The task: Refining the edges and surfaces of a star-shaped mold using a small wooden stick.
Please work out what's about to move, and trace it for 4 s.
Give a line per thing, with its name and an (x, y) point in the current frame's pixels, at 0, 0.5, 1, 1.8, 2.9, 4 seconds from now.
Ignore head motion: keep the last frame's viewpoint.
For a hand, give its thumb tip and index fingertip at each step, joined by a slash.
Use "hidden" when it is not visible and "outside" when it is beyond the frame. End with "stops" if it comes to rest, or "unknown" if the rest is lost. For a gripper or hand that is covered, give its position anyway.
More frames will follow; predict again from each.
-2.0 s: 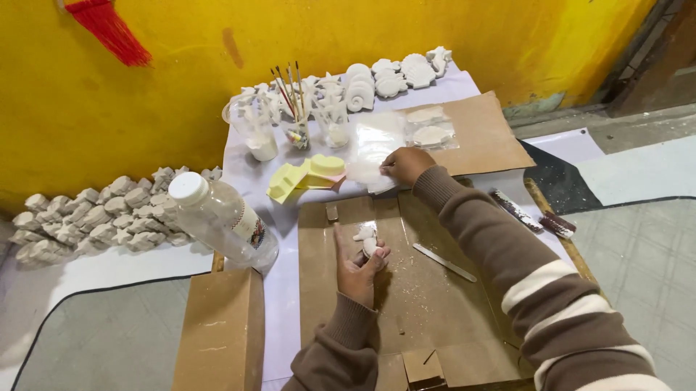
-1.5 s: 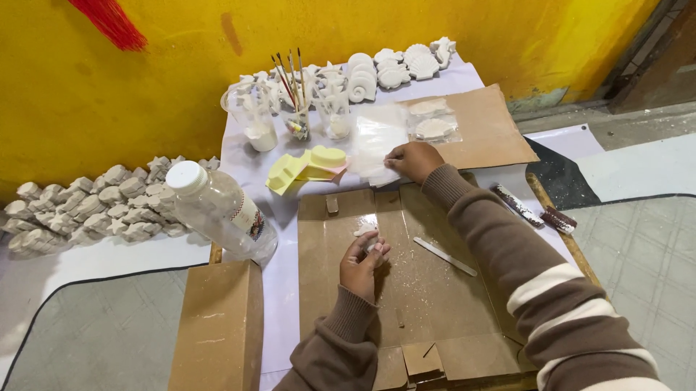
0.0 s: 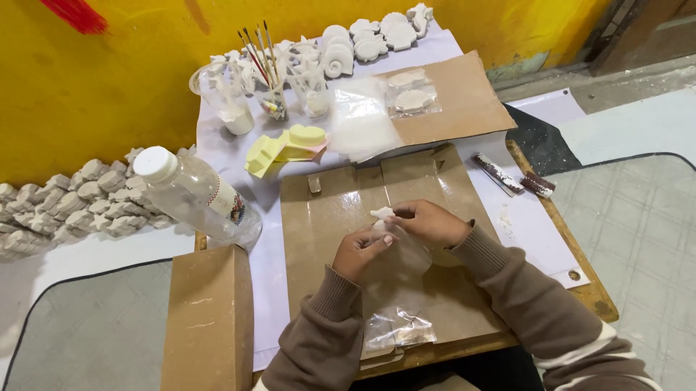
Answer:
white plaster seahorse figure: (383, 217) (444, 203) (402, 269) (412, 246) (416, 227) (414, 232)
clear plastic bag: (396, 285) (392, 269) (394, 277) (396, 285) (403, 288) (402, 289)
left hand: (394, 239)/(395, 234) (380, 224)/(376, 228) (354, 214)/(355, 217) (370, 224)/(368, 222) (380, 232)/(380, 231) (390, 241)/(382, 218)
right hand: (386, 220)/(380, 217) (447, 190)/(425, 180) (400, 262)/(393, 255) (410, 238)/(400, 236) (417, 223)/(409, 218) (414, 242)/(405, 225)

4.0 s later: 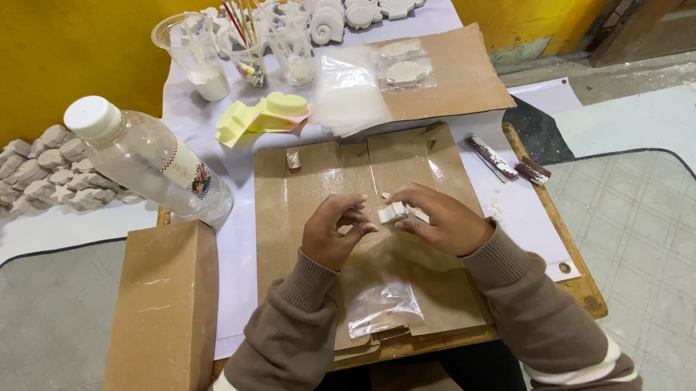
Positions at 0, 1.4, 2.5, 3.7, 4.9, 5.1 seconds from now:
white plaster seahorse figure: (398, 213) (374, 210) (370, 216) (370, 214) (375, 235) (376, 250)
clear plastic bag: (381, 274) (371, 275) (373, 277) (370, 276) (370, 291) (368, 294)
left hand: (371, 222)/(363, 196) (371, 213)/(362, 191) (349, 201)/(349, 202) (340, 203)/(344, 204) (353, 207)/(354, 207) (360, 209)/(359, 209)
right hand: (397, 224)/(389, 204) (382, 223)/(378, 190) (380, 218)/(369, 199) (383, 216)/(370, 198) (381, 228)/(370, 223) (380, 233)/(370, 231)

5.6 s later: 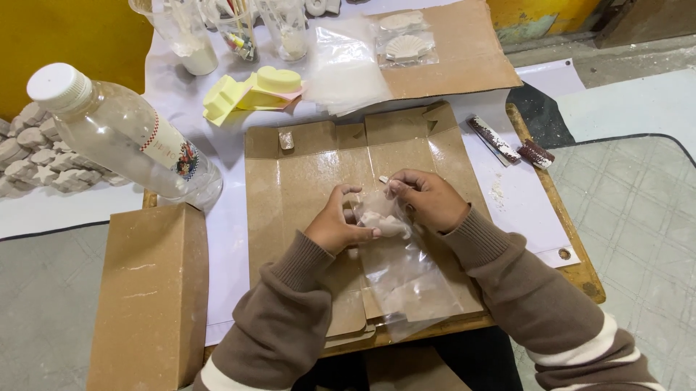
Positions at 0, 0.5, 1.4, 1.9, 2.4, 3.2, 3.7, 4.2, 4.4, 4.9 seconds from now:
white plaster seahorse figure: (385, 224) (370, 198) (366, 212) (371, 206) (384, 225) (363, 227) (372, 196) (374, 222) (378, 219) (365, 212)
clear plastic bag: (400, 261) (377, 253) (388, 259) (386, 254) (396, 258) (364, 262) (369, 237) (369, 251) (378, 244) (375, 233)
left hand: (384, 235)/(362, 192) (350, 184)/(342, 179) (341, 194)/(343, 201) (372, 200)/(361, 194) (370, 201)/(370, 204) (356, 177)/(365, 182) (369, 194)/(360, 189) (355, 192)/(366, 198) (359, 195)/(365, 191) (352, 189)/(355, 196)
right hand: (393, 187)/(386, 192) (380, 205)/(389, 146) (379, 217)/(380, 162) (384, 204)/(389, 154) (390, 189)/(390, 173) (372, 236)/(369, 224) (380, 202)/(379, 181) (376, 210)/(372, 212) (377, 204)/(374, 203) (379, 203)/(374, 193)

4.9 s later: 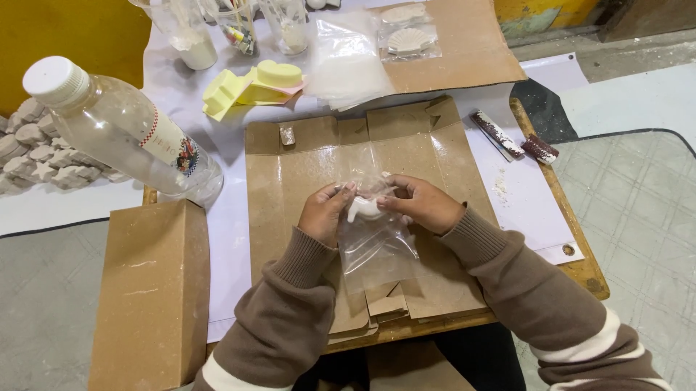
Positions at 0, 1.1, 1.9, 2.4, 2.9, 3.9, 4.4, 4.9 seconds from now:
white plaster seahorse figure: (365, 209) (367, 188) (382, 208) (361, 218) (378, 204) (366, 223) (379, 186) (376, 207)
clear plastic bag: (376, 230) (370, 190) (384, 212) (375, 227) (376, 201) (377, 202) (397, 169) (388, 182)
left hand: (352, 186)/(355, 192) (357, 184)/(347, 169) (368, 195)/(364, 184) (345, 179)/(354, 183) (366, 191)/(361, 183) (361, 180)/(361, 187) (365, 188)/(357, 171) (355, 193)/(364, 190)
right hand: (379, 199)/(374, 189) (385, 193)/(384, 184) (382, 186)/(375, 187) (369, 216)/(369, 214) (381, 187)/(375, 195) (376, 220)/(373, 213) (389, 185)/(390, 184) (379, 196)/(379, 193)

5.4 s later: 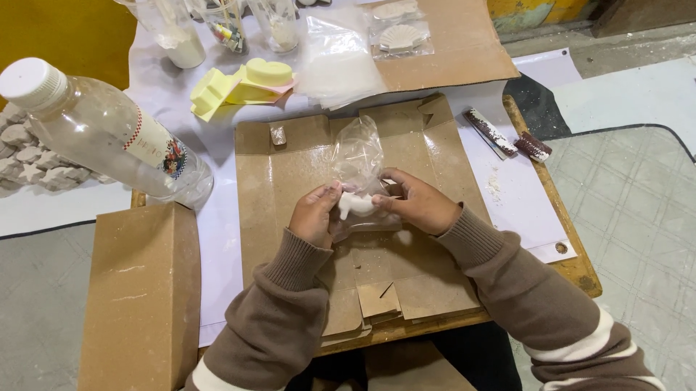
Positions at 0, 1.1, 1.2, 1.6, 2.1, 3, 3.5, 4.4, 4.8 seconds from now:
white plaster seahorse figure: (357, 204) (363, 216) (372, 222) (375, 224) (380, 214) (369, 201) (357, 192) (346, 202) (364, 197)
clear plastic bag: (362, 176) (387, 180) (396, 179) (407, 173) (392, 168) (358, 177) (362, 198) (343, 166) (346, 126)
left hand: (338, 186)/(348, 191) (378, 226)/(358, 174) (383, 235)/(371, 177) (385, 238)/(380, 193) (380, 229)/(378, 203) (349, 193)/(349, 194) (334, 180)/(341, 183) (321, 176)/(338, 183) (341, 186)/(335, 172)
right hand: (371, 202)/(368, 180) (418, 149)/(407, 151) (437, 142)/(430, 150) (475, 120)/(471, 90) (363, 111)/(366, 111) (390, 172)/(385, 174) (370, 194)/(366, 183) (356, 199)/(357, 177) (369, 173)/(371, 167)

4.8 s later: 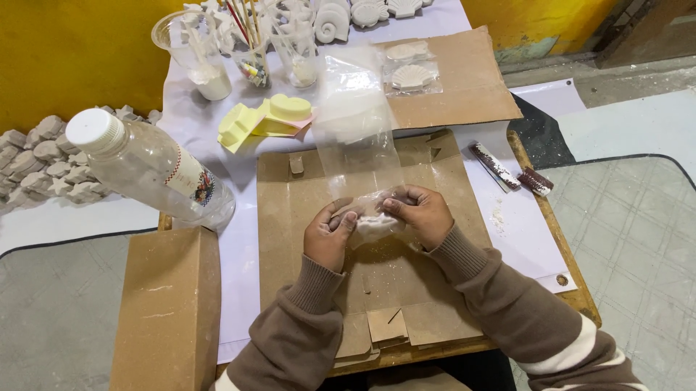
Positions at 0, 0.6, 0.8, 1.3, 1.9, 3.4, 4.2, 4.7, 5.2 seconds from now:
white plaster seahorse figure: (375, 224) (382, 212) (385, 213) (369, 218) (377, 223) (383, 246) (382, 238) (388, 236) (380, 237)
clear plastic bag: (360, 157) (377, 198) (379, 198) (363, 201) (358, 214) (380, 211) (381, 206) (386, 209) (385, 224)
left hand: (355, 213)/(349, 199) (354, 217)/(358, 202) (347, 220)/(349, 195) (361, 219)/(318, 183) (360, 224)/(366, 219) (371, 237)/(357, 203) (356, 222)/(359, 206) (358, 222)/(352, 202) (356, 224)/(357, 223)
right hand: (381, 202)/(383, 195) (393, 194)/(395, 188) (394, 192)/(396, 187) (368, 220)/(371, 202) (386, 205)/(389, 191) (393, 227)/(388, 196) (409, 210)/(406, 193) (405, 213)/(402, 199) (408, 216)/(409, 216)

